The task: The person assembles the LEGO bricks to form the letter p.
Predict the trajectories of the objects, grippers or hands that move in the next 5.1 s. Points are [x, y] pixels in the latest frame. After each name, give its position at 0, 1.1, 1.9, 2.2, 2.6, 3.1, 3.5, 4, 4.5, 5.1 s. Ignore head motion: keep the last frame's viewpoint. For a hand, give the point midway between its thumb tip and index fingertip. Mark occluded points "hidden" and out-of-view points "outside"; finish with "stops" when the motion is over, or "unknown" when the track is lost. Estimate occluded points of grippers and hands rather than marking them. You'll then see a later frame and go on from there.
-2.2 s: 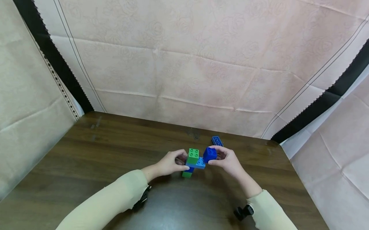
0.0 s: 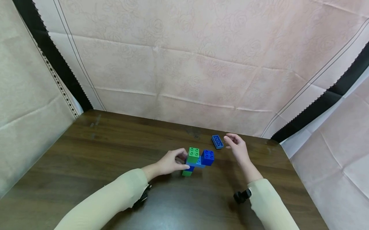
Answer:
right hand: [224, 136] [218, 141] [219, 143] [224, 141] [223, 140] [220, 138] stops

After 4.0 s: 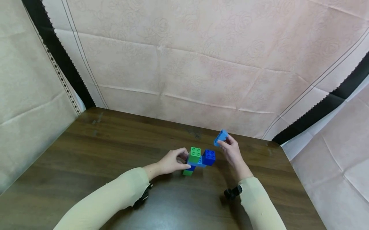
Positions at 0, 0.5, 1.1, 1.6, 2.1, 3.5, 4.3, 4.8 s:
light blue long brick: [221, 137] [222, 137] [222, 135] [216, 137] [207, 142] [202, 150] stops
right hand: [218, 138] [218, 137] [220, 137] [214, 138] [204, 143] [199, 151] stops

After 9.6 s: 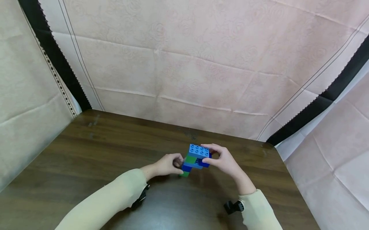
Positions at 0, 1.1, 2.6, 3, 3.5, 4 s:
green and blue brick stack: [190, 164] [192, 158] [192, 156] [191, 159] stops
dark blue square brick: [204, 163] [207, 151] [205, 147] [203, 150] [201, 151] [201, 153]
light blue long brick: [199, 151] [202, 139] [198, 137] [195, 140] [194, 143] [194, 144]
right hand: [200, 152] [205, 140] [203, 138] [201, 142] [200, 144] [200, 147]

